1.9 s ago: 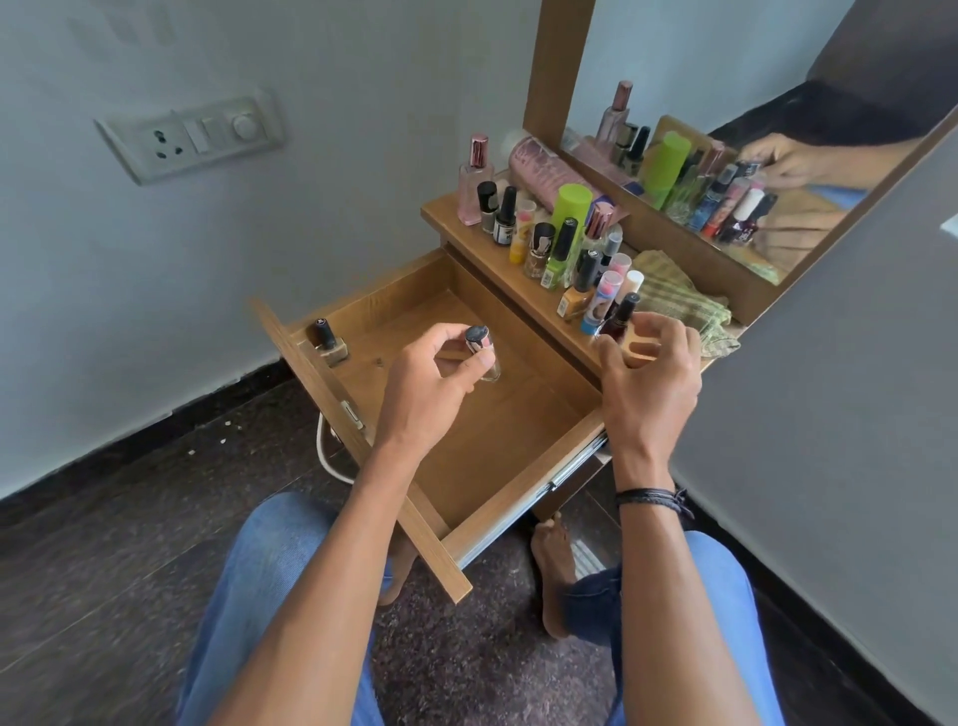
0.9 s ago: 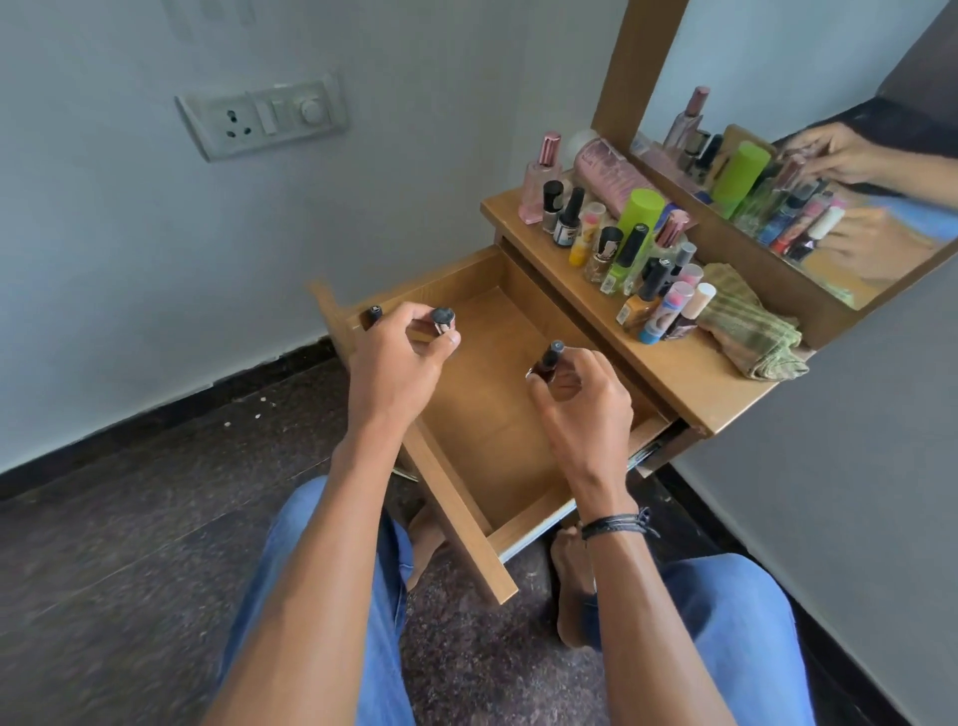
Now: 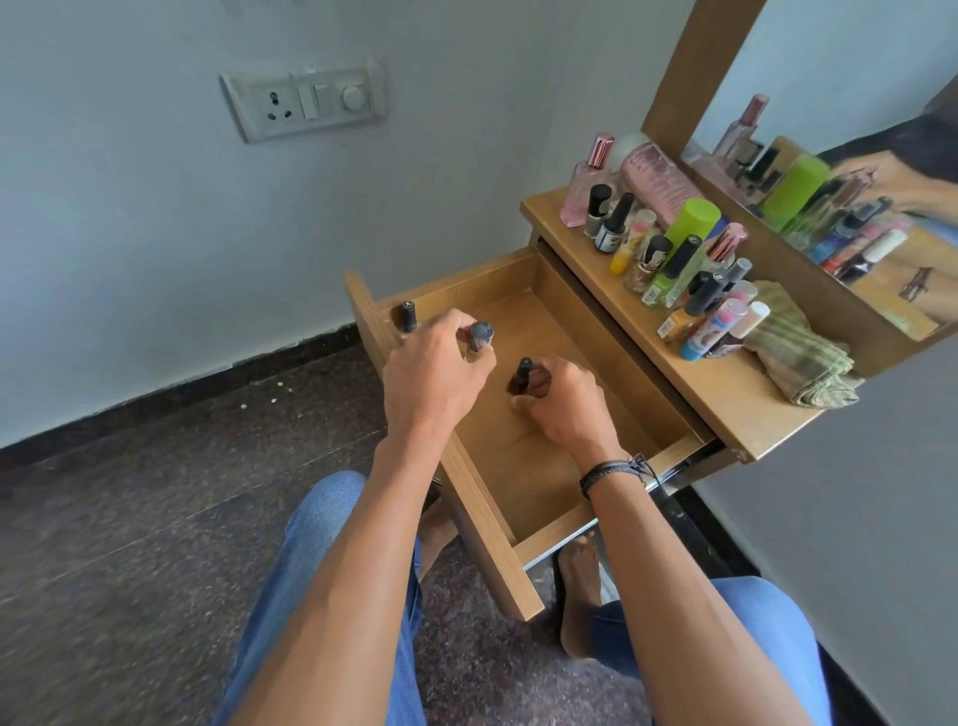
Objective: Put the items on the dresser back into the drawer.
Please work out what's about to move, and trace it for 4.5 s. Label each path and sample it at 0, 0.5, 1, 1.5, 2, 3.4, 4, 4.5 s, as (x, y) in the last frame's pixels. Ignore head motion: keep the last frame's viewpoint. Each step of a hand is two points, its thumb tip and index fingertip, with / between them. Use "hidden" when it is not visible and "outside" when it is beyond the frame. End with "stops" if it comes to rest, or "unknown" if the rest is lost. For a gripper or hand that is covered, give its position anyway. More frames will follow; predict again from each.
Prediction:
glitter nail polish with dark cap: (479, 338) (515, 299) (533, 283) stops
dark nail polish with white cap: (739, 328) (739, 328) (739, 328) (739, 328) (739, 328) (742, 326) (772, 336) (750, 342)
left hand: (487, 336)/(471, 321) (525, 308)/(516, 295) (532, 288)/(522, 272) (524, 292)/(515, 289) (516, 291)/(516, 286) (639, 322)/(646, 307) (655, 342)/(659, 329) (613, 359)/(619, 343)
right hand: (515, 399)/(527, 370) (514, 388)/(524, 368) (517, 386)/(524, 368) (517, 387)/(525, 376) (517, 391)/(524, 376) (724, 357)/(736, 320) (741, 350)/(769, 330) (715, 345)/(715, 336)

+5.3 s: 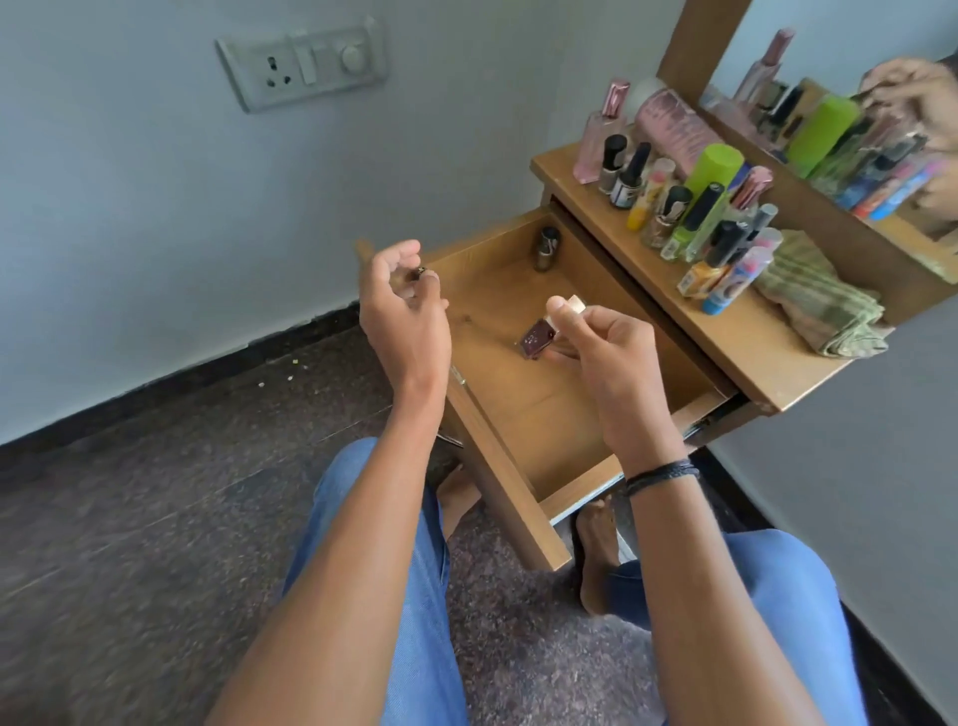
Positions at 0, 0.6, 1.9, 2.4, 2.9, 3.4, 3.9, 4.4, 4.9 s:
dark nail polish with white cap: (548, 328) (472, 299) (450, 285) stops
blue lip balm tube with pink cap: (737, 280) (737, 280) (737, 280) (737, 280) (737, 280) (737, 280) (769, 279) (767, 286) (607, 313)
red lip balm tube with pink cap: (763, 242) (763, 242) (763, 242) (763, 242) (763, 242) (763, 242) (754, 258) (749, 265) (584, 303)
left hand: (425, 280)/(418, 247) (405, 279)/(392, 245) (423, 268)/(416, 228) (548, 287)/(551, 255) (577, 307)/(583, 279) (585, 308)/(592, 281) (581, 308)/(588, 280) (582, 292)/(585, 268) (587, 321)/(588, 293)
right hand: (555, 302)/(547, 334) (469, 301)/(467, 300) (537, 276)/(533, 240) (749, 272)/(771, 271) (784, 270)/(772, 285) (704, 258)/(775, 236) (736, 275)/(756, 274) (737, 279)/(749, 292) (583, 325)/(593, 314)

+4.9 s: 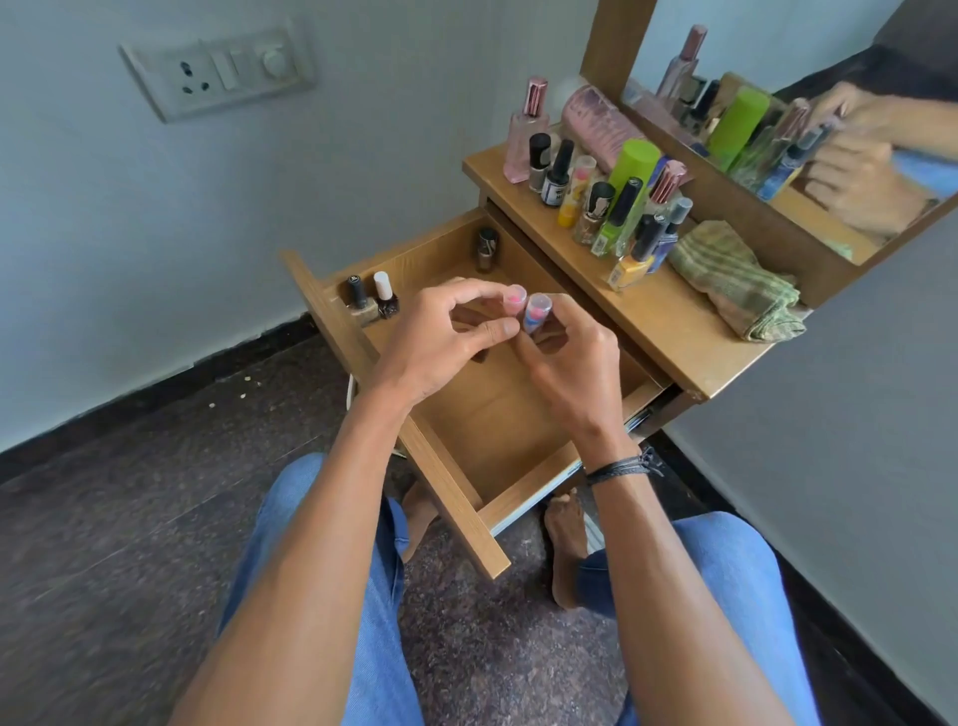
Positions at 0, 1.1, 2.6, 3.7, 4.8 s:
blue lip balm tube with pink cap: (534, 313) (427, 404) stops
red lip balm tube with pink cap: (512, 304) (420, 357) (410, 380) stops
yellow-orange nail polish with dark cap: (635, 257) (635, 257) (635, 257) (637, 254) (369, 297)
blue nail polish with silver cap: (669, 235) (669, 235) (669, 235) (677, 222) (483, 323)
left hand: (516, 322)/(516, 293) (415, 361)/(422, 367) (420, 318)/(442, 316) (640, 272)/(626, 249) (383, 305)/(361, 294)
right hand: (514, 326)/(522, 314) (443, 409)/(423, 393) (466, 404)/(449, 384) (662, 242)/(672, 227) (485, 320)/(494, 302)

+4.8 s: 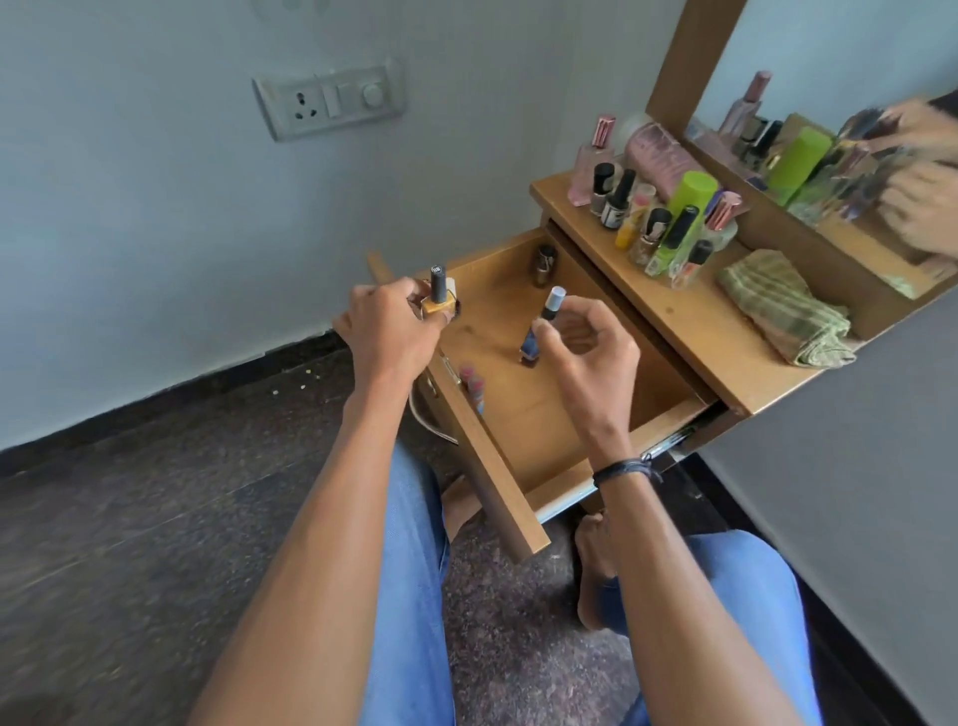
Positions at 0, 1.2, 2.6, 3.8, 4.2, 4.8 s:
blue nail polish with silver cap: (540, 325) (525, 351) (479, 307) (528, 474) stops
left hand: (451, 305)/(432, 294) (443, 318)/(438, 308) (432, 302)/(433, 283) (422, 298)/(429, 280) (416, 297)/(436, 274) (550, 270)/(563, 262)
right hand: (542, 323)/(551, 307) (524, 347)/(533, 336) (479, 310)/(484, 298) (559, 466)/(512, 463) (571, 436)/(535, 429) (685, 254)/(732, 236)

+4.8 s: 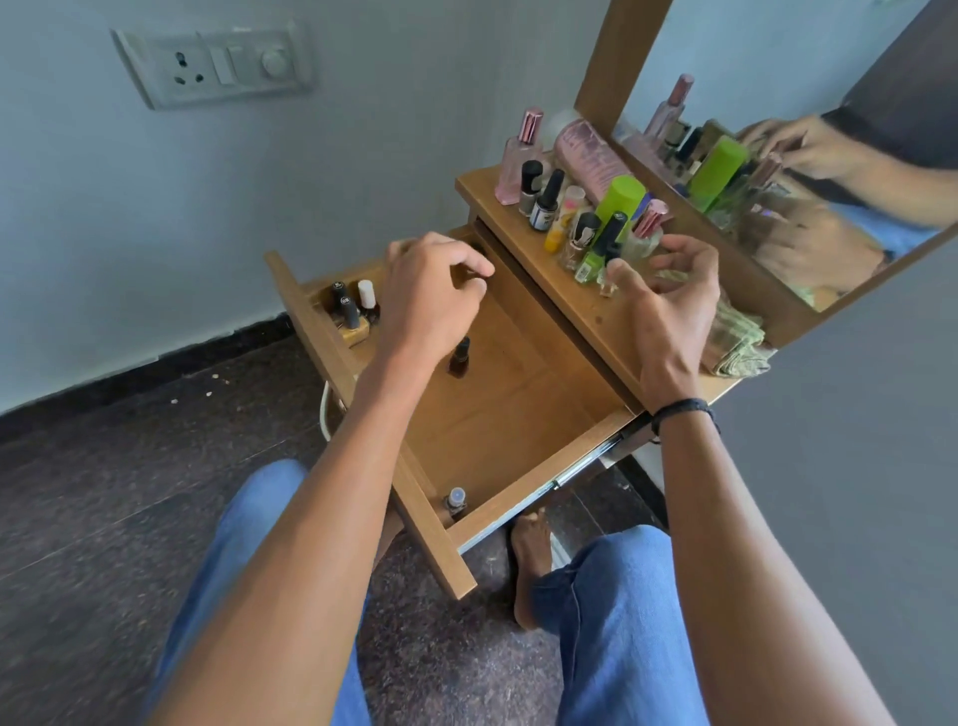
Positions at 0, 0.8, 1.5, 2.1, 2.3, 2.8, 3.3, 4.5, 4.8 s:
slim peach nail polish with black cap: (611, 274) (554, 281) (549, 286) (484, 440) (476, 476) (483, 493) (480, 497) stops
left hand: (477, 277)/(491, 269) (537, 313)/(534, 256) (528, 309)/(536, 267) (484, 432)/(491, 417) (470, 471)/(479, 460) (471, 482)/(492, 474) (443, 462)/(495, 471) (442, 462)/(482, 469) (451, 445)/(488, 444)
right hand: (615, 264)/(661, 246) (571, 286)/(590, 283) (547, 304)/(554, 287) (491, 450)/(495, 436) (526, 455)/(504, 451) (524, 451)/(507, 454) (524, 452)/(507, 454) (626, 271)/(643, 240) (631, 275)/(647, 248)

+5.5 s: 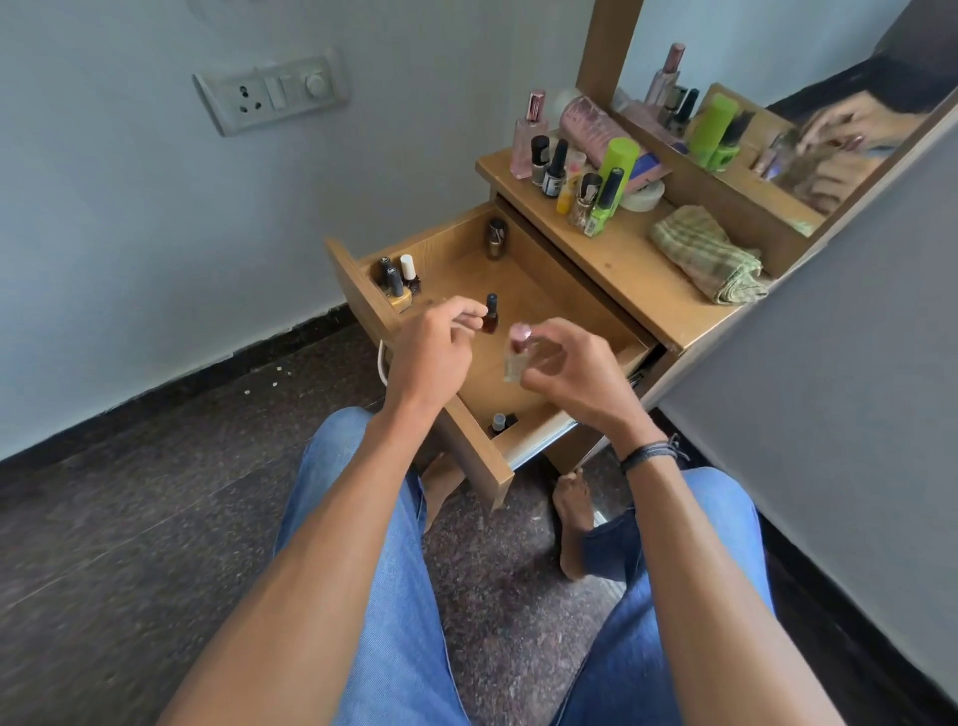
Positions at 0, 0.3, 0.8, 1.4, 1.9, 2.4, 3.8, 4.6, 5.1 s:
clear perfume bottle with pink metallic cap: (516, 353) (494, 385) (484, 407) stops
green nail polish with black cap: (603, 204) (603, 204) (603, 204) (603, 204) (603, 204) (603, 204) (548, 255) (412, 294) (405, 303)
left hand: (451, 330)/(482, 312) (449, 337)/(486, 341) (459, 351)/(491, 366) (462, 353)/(480, 380) (466, 350)/(480, 378) (467, 359)/(482, 376) (410, 334)/(391, 283) (395, 316)/(367, 274) (395, 317)/(371, 277)
right hand: (522, 373)/(516, 344) (506, 395)/(490, 372) (525, 401)/(487, 394) (510, 396)/(488, 397) (511, 388)/(492, 392) (592, 220)/(633, 201) (536, 276)/(548, 251) (416, 311)/(426, 298) (421, 310)/(422, 300)

